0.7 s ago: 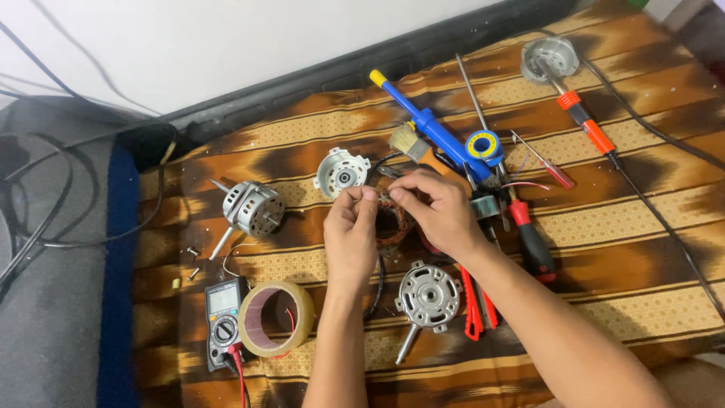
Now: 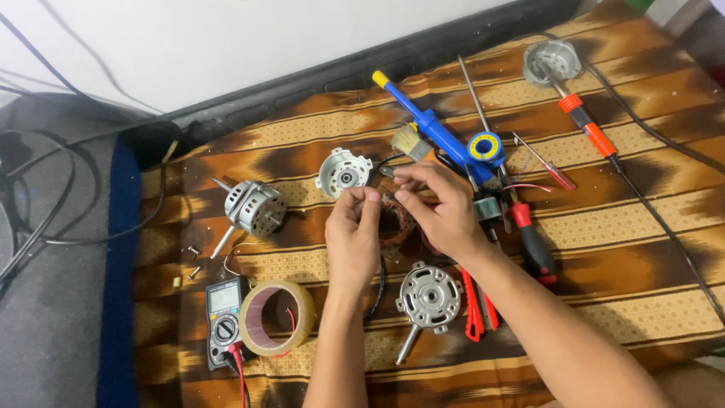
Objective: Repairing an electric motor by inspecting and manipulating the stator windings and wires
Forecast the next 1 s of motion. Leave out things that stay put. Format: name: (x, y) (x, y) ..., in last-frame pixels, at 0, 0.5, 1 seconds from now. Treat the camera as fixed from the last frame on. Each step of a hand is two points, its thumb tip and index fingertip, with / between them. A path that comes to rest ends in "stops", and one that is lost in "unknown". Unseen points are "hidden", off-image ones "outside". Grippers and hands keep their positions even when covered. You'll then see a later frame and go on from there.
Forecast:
right hand: (395, 188)/(393, 174) (417, 174)/(411, 190) (392, 197)/(386, 193)

